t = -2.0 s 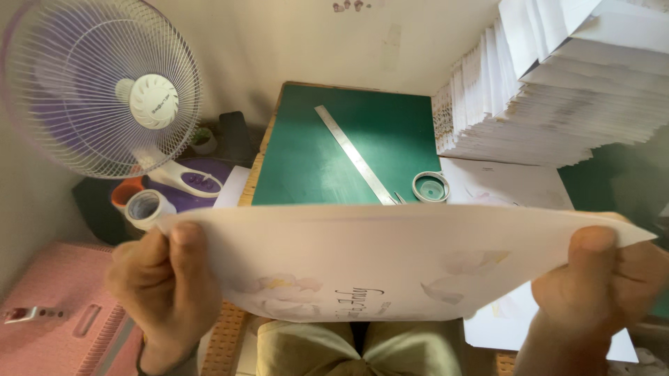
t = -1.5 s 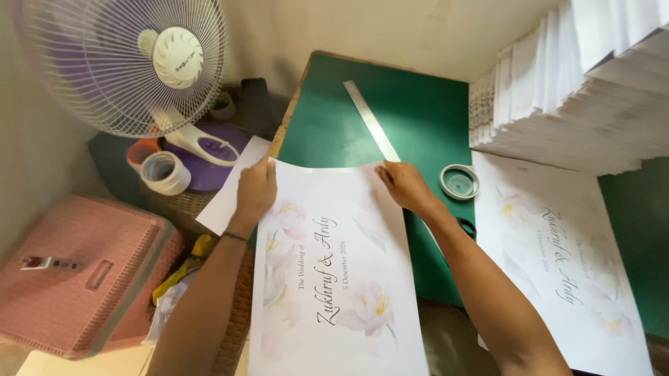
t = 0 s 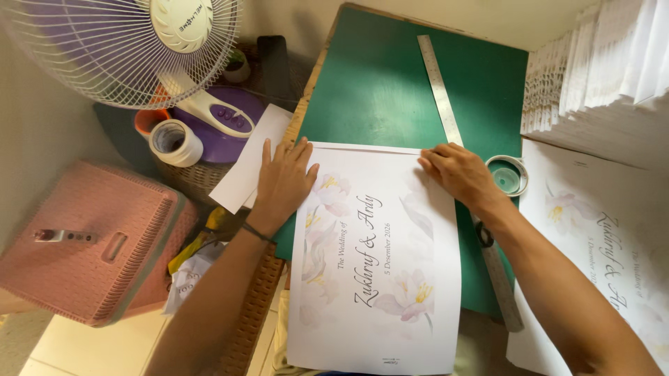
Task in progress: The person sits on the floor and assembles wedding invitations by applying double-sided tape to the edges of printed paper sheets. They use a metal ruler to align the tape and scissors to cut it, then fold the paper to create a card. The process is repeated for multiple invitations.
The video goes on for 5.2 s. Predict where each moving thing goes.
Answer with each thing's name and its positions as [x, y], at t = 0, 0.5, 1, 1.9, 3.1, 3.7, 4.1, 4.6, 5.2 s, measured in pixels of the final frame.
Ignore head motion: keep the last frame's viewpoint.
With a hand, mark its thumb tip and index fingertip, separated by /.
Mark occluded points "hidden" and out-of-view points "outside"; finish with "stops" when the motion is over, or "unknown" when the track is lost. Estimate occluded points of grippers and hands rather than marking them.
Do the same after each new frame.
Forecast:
printed wedding invitation sheet: [376, 256] [374, 260] [376, 248] [378, 252] [370, 256] [365, 252] [386, 174] [362, 244] [372, 239]
left hand: [315, 167]/[307, 144] [316, 171]/[304, 149] [329, 174]/[308, 146] [333, 174]/[312, 147] [329, 162]/[317, 136] [339, 173]/[307, 134] [317, 169]/[283, 134] [306, 159]/[307, 147] [322, 149]/[311, 125]
right hand: [421, 161]/[425, 154] [331, 177]/[321, 157] [315, 133]/[318, 126] [354, 148]/[352, 142] [340, 157]/[341, 147] [375, 195]/[390, 167] [388, 121]/[393, 112] [407, 292]/[381, 266] [363, 136]/[357, 133]

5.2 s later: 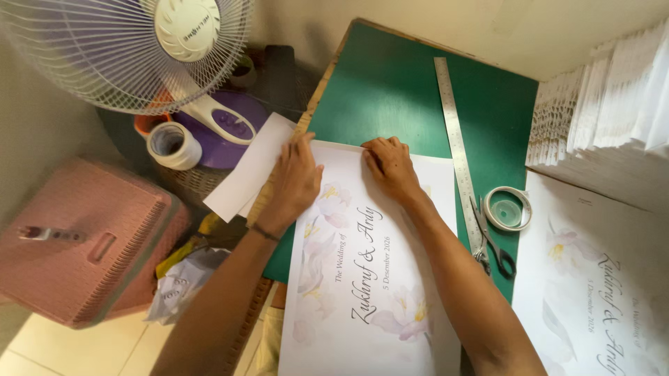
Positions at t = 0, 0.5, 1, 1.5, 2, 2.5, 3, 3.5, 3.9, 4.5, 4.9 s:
white tape backing strip: hidden hidden hidden [389, 157] [393, 154] [393, 152] [529, 189] hidden hidden hidden hidden
left hand: [327, 164]/[317, 139] [355, 169]/[354, 152] [320, 176]/[307, 153] [323, 184]/[309, 157] [332, 189]/[311, 158] [332, 188]/[313, 158] [332, 185]/[309, 154] [331, 180]/[313, 159] [329, 175]/[319, 153] [341, 182]/[321, 146] [348, 188]/[314, 137]
right hand: [370, 153]/[364, 149] [365, 166]/[368, 159] [428, 176]/[435, 181] [318, 146]/[321, 145] [319, 136]/[318, 130] [318, 142]/[322, 137] [501, 207]/[507, 198] [635, 324]/[663, 310] [400, 172]/[413, 152] [425, 172]/[434, 171] [437, 339]/[455, 295]

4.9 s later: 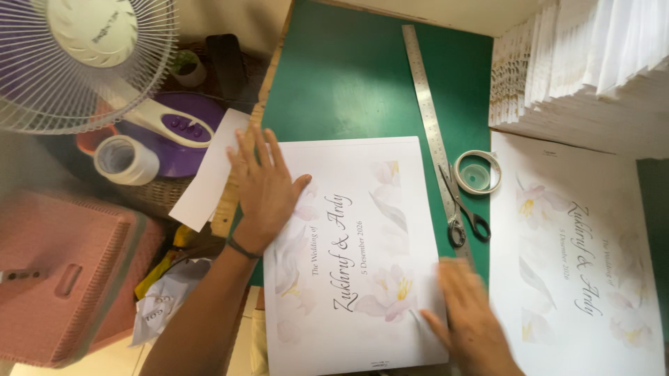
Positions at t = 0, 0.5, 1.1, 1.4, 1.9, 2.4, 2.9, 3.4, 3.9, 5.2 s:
printed wedding invitation sheet: [350, 253] [348, 194] [347, 192] [345, 189] [342, 186] [345, 185] [354, 188] [352, 194] [352, 192] [325, 192]
long metal ruler: [441, 167] [379, 176] [371, 170] [370, 168] [371, 168] [373, 164] [368, 173] [370, 174] [371, 173] [363, 175]
left hand: [315, 178]/[269, 131] [352, 112]/[340, 79] [347, 116]/[343, 89] [347, 116]/[343, 89] [353, 114]/[343, 86] [365, 191]/[348, 120] [369, 196]/[354, 124] [369, 195]/[357, 119] [374, 194]/[355, 117] [377, 201]/[361, 139]
right hand: [423, 315]/[436, 269] [394, 328]/[393, 279] [373, 308]/[387, 276] [377, 299]/[394, 257] [378, 295]/[392, 257] [380, 285]/[389, 255] [485, 286]/[465, 252] [402, 50]/[348, 64] [437, 293]/[414, 250] [454, 184]/[462, 180]

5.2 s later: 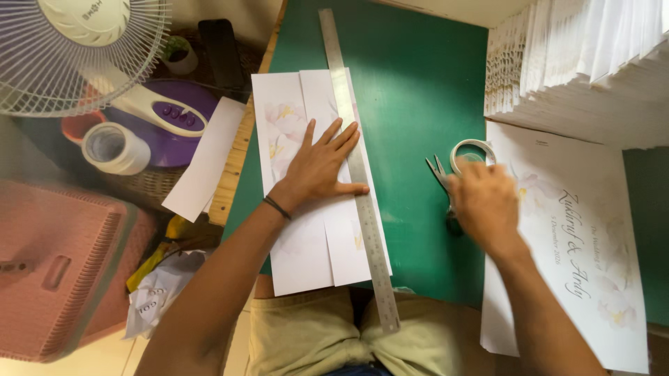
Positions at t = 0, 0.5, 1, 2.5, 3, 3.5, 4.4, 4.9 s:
printed wedding invitation sheet: [319, 183] [325, 180] [325, 174] [335, 220] [326, 184] stops
long metal ruler: [358, 167] [359, 175] [356, 170] [395, 159] [364, 176] [357, 175] stops
small clear round lid: [469, 164] [383, 164] [365, 104] [443, 191] stops
left hand: [371, 194]/[356, 130] [372, 207]/[351, 137] [369, 203]/[344, 123] [291, 90]/[271, 75] [344, 101]/[333, 68] [344, 101]/[341, 72] [349, 99]/[340, 68] [364, 198]/[348, 115]
right hand: [448, 179]/[456, 175] [387, 174]/[373, 162] [360, 101]/[362, 99] [403, 308]/[413, 256] [383, 305]/[383, 258] [372, 290]/[381, 260] [374, 283]/[386, 244] [378, 283]/[386, 247]

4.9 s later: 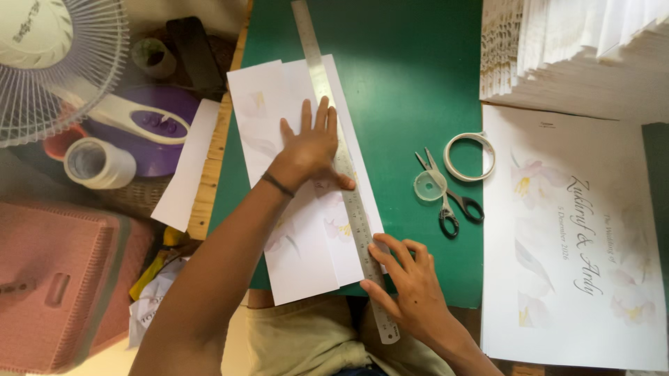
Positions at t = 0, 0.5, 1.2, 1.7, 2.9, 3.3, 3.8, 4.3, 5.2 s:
printed wedding invitation sheet: [308, 183] [310, 177] [304, 178] [312, 181] [304, 174] [305, 170] [291, 181] [291, 222] outside
long metal ruler: [343, 169] [352, 174] [347, 172] [354, 162] [338, 157] [333, 158] [339, 175] [359, 259] [401, 290]
small clear round lid: [430, 185] [430, 185] [430, 185] [430, 185] [366, 150] [331, 58] [407, 309] [434, 226] [434, 226]
left hand: [350, 197]/[329, 110] [357, 198]/[334, 109] [354, 196]/[331, 107] [363, 185]/[337, 109] [360, 206]/[335, 124] [358, 208]/[331, 120] [356, 210]/[338, 128] [288, 290]/[299, 237] [356, 310]/[354, 261]
right hand: [366, 288]/[374, 249] [428, 254]/[405, 230] [391, 168]/[368, 154] [442, 301]/[426, 282] [376, 167]/[357, 151] [323, 52]/[327, 51] [413, 327]/[416, 307] [371, 330]/[372, 323] outside

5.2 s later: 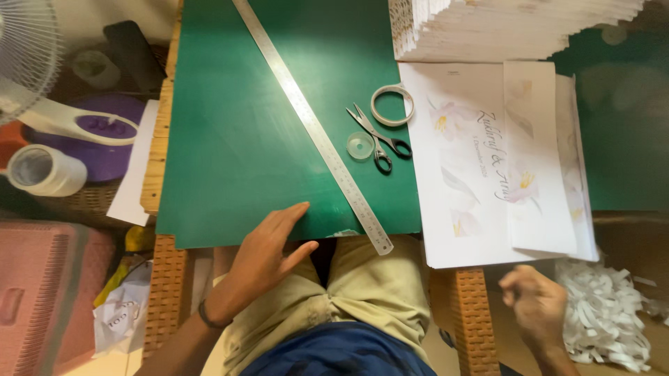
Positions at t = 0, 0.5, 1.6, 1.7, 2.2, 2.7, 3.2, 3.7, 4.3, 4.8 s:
printed wedding invitation sheet: [483, 159] [485, 156] [470, 175] [399, 173] [185, 259] [190, 238] [223, 211] [222, 221] stops
thin double-sided tape roll: [392, 106] [392, 106] hidden hidden [387, 112] [351, 158] [333, 232] [344, 255] [350, 262] [354, 261]
left hand: [314, 244]/[305, 203] [309, 244]/[304, 209] [316, 253]/[333, 213] [265, 225]/[285, 217] [52, 268]/[66, 271] [49, 246]/[63, 245] [120, 182]/[112, 166] [268, 99]/[268, 100] [271, 97]/[269, 98] [275, 94]/[263, 87]
right hand: [518, 276]/[502, 283] [455, 271]/[435, 253] [363, 264]/[347, 252] [298, 299]/[257, 299] [381, 129]/[383, 122] [354, 189]/[353, 179] [344, 268]/[340, 259] [349, 267]/[351, 237] [354, 250]/[347, 238] [355, 251]/[347, 241]

